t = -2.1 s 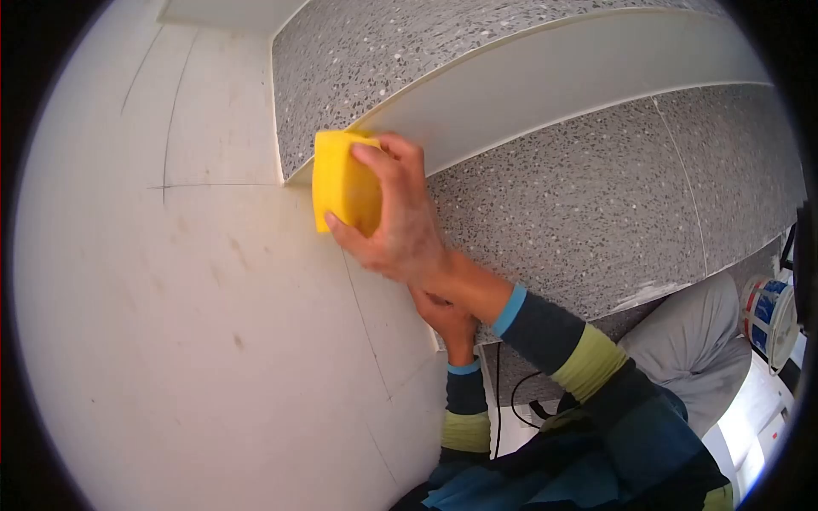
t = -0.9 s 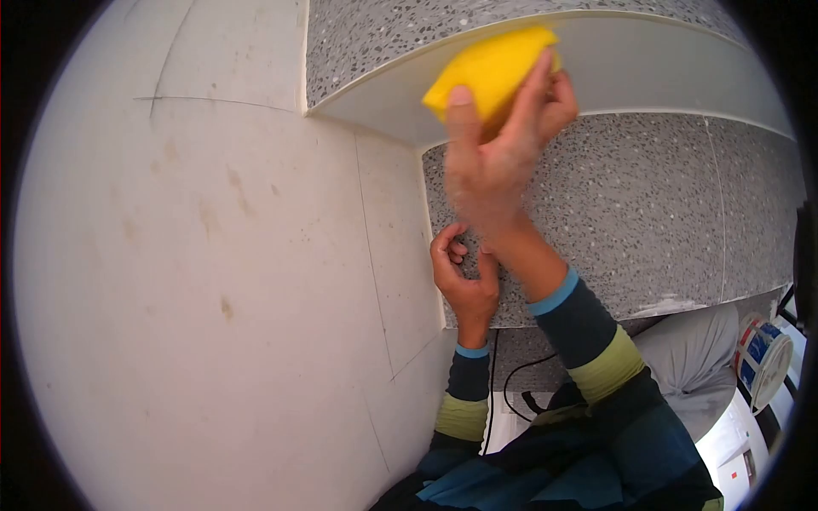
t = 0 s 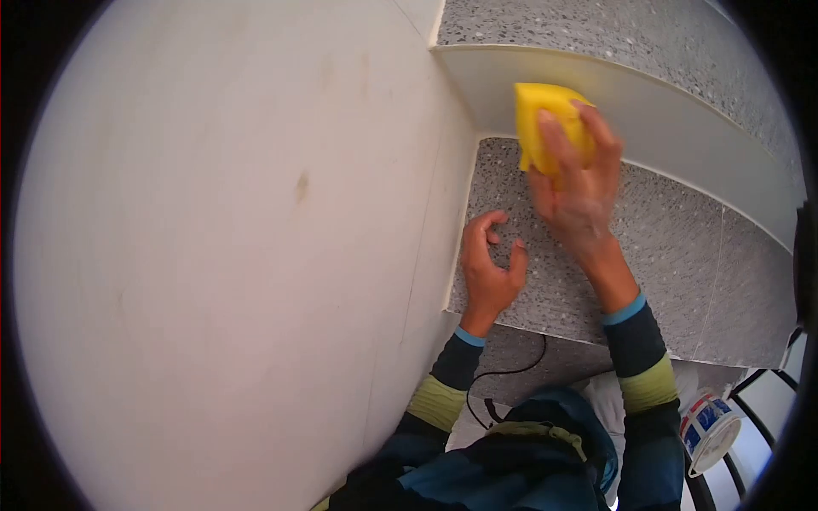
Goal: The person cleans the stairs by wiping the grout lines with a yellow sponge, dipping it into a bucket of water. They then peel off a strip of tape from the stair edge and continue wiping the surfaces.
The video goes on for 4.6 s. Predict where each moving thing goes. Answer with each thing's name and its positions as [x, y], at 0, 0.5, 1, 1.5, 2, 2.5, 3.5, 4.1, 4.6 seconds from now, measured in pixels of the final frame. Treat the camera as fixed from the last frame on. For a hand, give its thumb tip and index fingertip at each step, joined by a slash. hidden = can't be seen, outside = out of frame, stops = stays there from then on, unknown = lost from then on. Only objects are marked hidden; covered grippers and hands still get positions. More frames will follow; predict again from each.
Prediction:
yellow sponge: [552, 125] [484, 84] [579, 224] [515, 130] [506, 83] [510, 107] [725, 370] [701, 438] hidden
left hand: [516, 240]/[502, 213] [516, 241]/[503, 214] [538, 227]/[523, 180] [508, 114]/[461, 106] [494, 65]/[438, 61] [489, 87]/[441, 83] [733, 364]/[743, 329] [636, 419]/[658, 382] [598, 375]/[606, 354]
right hand: [543, 160]/[544, 110] [484, 109]/[461, 64] [588, 252]/[586, 185] [672, 358]/[684, 318] [682, 394]/[687, 364] [680, 391]/[687, 363] [727, 414]/[731, 367] [704, 425]/[711, 417] [711, 424]/[710, 415]

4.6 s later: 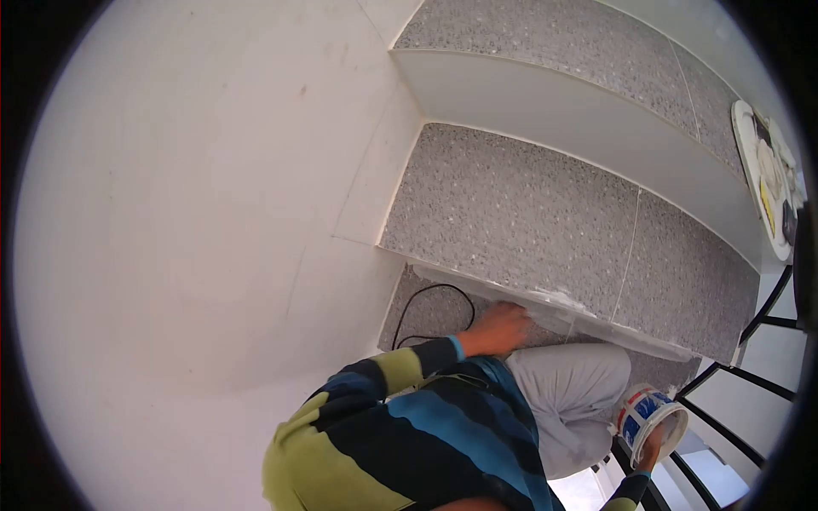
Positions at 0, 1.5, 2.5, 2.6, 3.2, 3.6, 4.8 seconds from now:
yellow sponge: hidden hidden hidden hidden [638, 261] [418, 98] [412, 82]
left hand: [521, 340]/[529, 321] [393, 362]/[398, 364] [542, 372]/[556, 344] [547, 382]/[559, 350] [519, 364]/[532, 335] [525, 387]/[541, 353] [524, 385]/[539, 351]
right hand: [655, 425]/[654, 417] [646, 423]/[643, 421] [656, 407]/[665, 406] [659, 410]/[669, 409] [623, 282]/[656, 245] [413, 119]/[402, 90] [413, 98]/[397, 69]

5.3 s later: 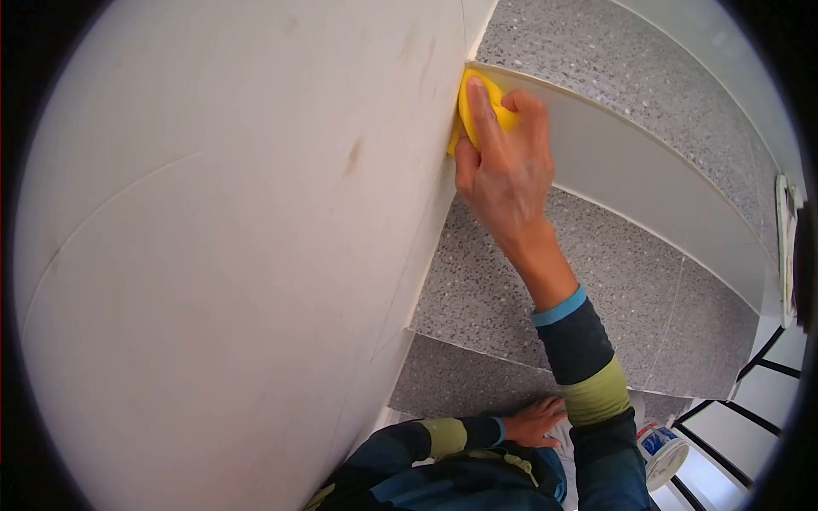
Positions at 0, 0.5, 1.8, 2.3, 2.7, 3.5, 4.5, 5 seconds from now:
yellow sponge: [481, 110] [484, 98] [496, 117] [494, 221] [415, 363] [433, 314] [427, 315] [449, 276]
right hand: [474, 132]/[470, 75] [479, 124]/[473, 68] [482, 143]/[485, 93] [483, 241]/[500, 199] [420, 376]/[422, 333] [420, 350]/[433, 309] [439, 342]/[421, 332] [453, 296]/[451, 272]

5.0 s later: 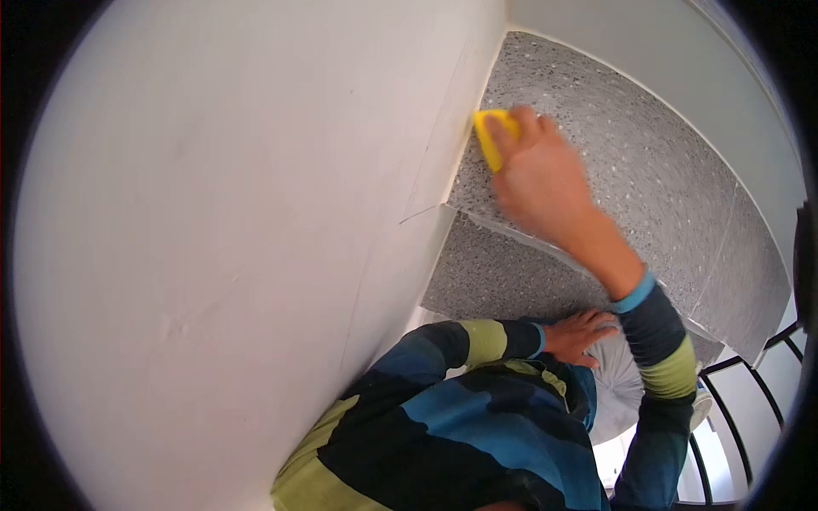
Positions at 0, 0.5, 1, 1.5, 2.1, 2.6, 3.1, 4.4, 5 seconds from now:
yellow sponge: [495, 137] [522, 149] [567, 54] [749, 263] [704, 310] [707, 322] [700, 313] [547, 207] [539, 209]
right hand: [500, 160]/[496, 133] [544, 161]/[525, 119] [581, 82]/[571, 51] [750, 278]/[759, 248] [690, 319]/[718, 304] [698, 330]/[725, 322] [686, 329]/[713, 308] [569, 235]/[545, 216] [573, 239]/[537, 215]

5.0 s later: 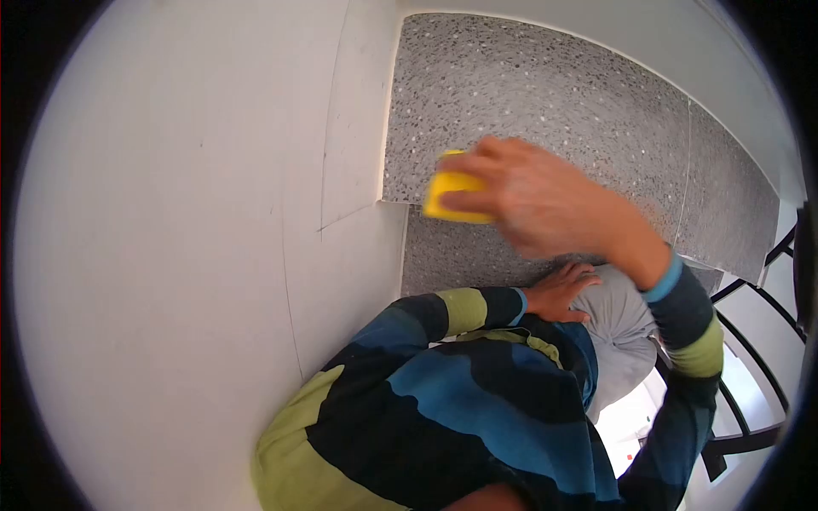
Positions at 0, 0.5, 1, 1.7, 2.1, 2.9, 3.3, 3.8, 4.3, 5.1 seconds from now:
yellow sponge: [458, 190] [469, 190] [405, 178] [476, 192] [495, 193] [542, 199] [531, 203] [560, 215] [551, 209] [576, 217]
right hand: [503, 210]/[455, 197] [508, 214]/[467, 193] [437, 200]/[417, 197] [516, 213]/[476, 204] [518, 212]/[495, 207] [570, 220]/[546, 214] [560, 229]/[531, 221] [584, 236]/[556, 225] [587, 226]/[553, 214] [598, 241]/[576, 229]

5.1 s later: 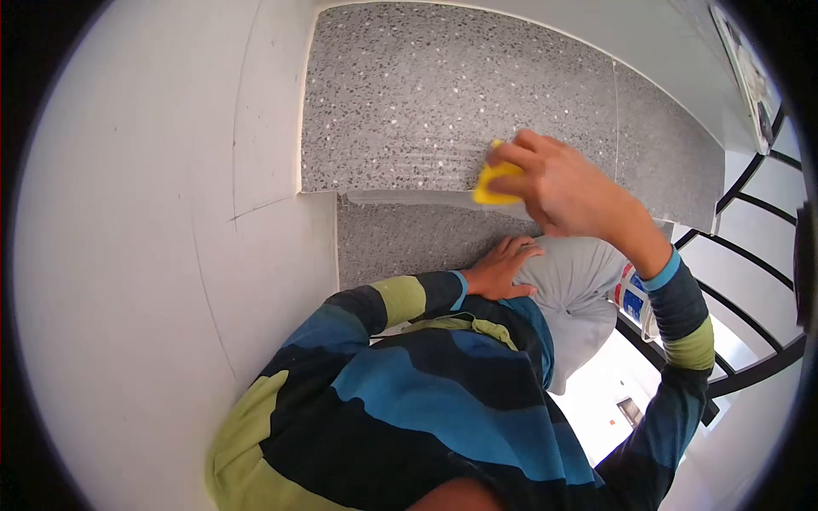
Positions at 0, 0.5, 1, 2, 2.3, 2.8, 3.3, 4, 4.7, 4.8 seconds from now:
yellow sponge: [498, 178] [457, 167] [438, 179] [428, 188] [529, 164] [387, 176] [592, 183] [679, 222] [601, 204] [663, 215]
left hand: [530, 290]/[540, 248] [531, 288]/[538, 246] [532, 290]/[541, 250] [531, 290]/[539, 248] [531, 290]/[541, 250] [521, 296]/[538, 262] [531, 290]/[542, 251] [532, 288]/[545, 250] [562, 294]/[582, 265] [563, 300]/[580, 269]
right hand: [525, 198]/[500, 190] [484, 186]/[445, 129] [478, 191]/[439, 182] [468, 201]/[428, 184] [557, 168]/[522, 126] [411, 194]/[388, 177] [603, 207]/[592, 181] [666, 243]/[675, 213] [600, 221]/[622, 197] [647, 230]/[674, 215]

